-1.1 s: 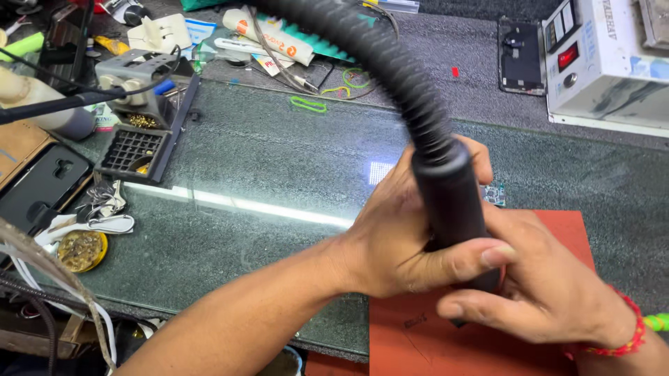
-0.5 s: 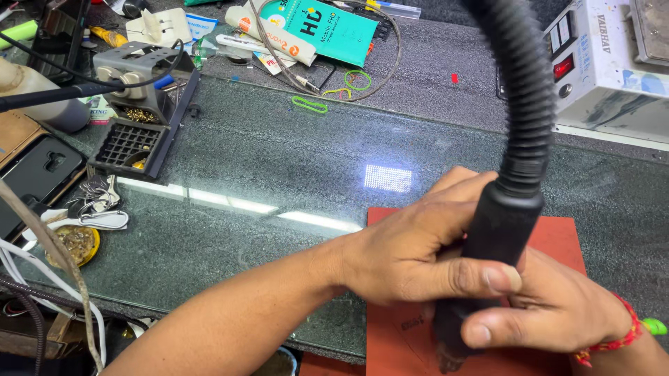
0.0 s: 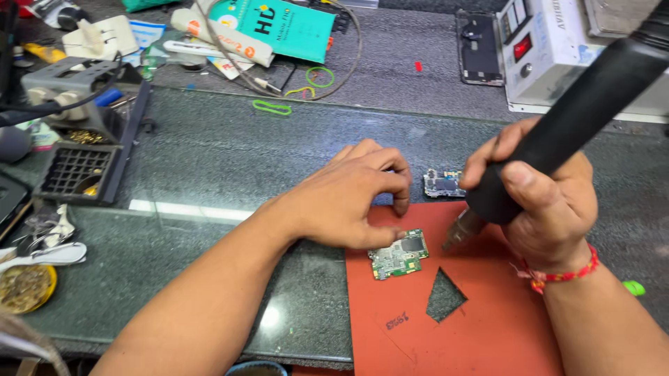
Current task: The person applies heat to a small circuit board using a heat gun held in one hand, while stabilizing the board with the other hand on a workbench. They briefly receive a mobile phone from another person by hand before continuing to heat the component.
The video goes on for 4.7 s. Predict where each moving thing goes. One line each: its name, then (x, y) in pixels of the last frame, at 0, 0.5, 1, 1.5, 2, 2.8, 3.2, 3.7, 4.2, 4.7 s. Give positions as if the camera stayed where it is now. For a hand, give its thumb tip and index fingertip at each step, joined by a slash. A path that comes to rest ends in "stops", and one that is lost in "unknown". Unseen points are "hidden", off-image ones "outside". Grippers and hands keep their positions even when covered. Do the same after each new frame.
black heat gun with ribbed hose: (554, 141) (518, 151) (510, 156) (508, 159) (518, 155) (516, 155) (482, 170) (421, 227) (319, 182) (331, 186)
left hand: (394, 241)/(393, 215) (382, 243)/(388, 217) (377, 241)/(381, 222) (380, 228)/(389, 209) (382, 225)/(390, 208) (384, 224)/(390, 208) (372, 156)/(369, 146) (433, 271)/(417, 192) (342, 178)/(335, 172) (354, 180)/(350, 173)
right hand: (512, 175)/(497, 162) (478, 182)/(473, 167) (468, 187)/(463, 171) (464, 190)/(462, 173) (470, 185)/(470, 168) (468, 188)/(465, 172) (443, 199)/(446, 186) (411, 262)/(409, 221) (408, 287)/(391, 233) (412, 289)/(388, 235)

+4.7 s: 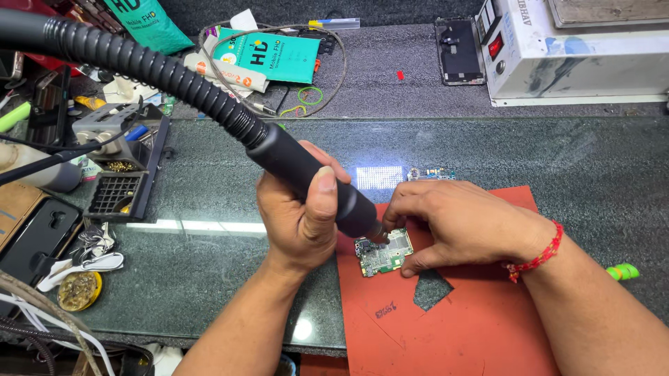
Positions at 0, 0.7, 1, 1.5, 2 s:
black heat gun with ribbed hose: (316, 183) (333, 196) (327, 207) (332, 209) (349, 193)
left hand: (331, 176)/(334, 172) (349, 196)/(350, 191) (336, 198)/(337, 195) (343, 203)/(338, 188) (355, 180)/(354, 172)
right hand: (406, 276)/(384, 229) (404, 280)/(389, 230) (404, 280)/(384, 233) (407, 283)/(390, 237) (411, 271)/(404, 226)

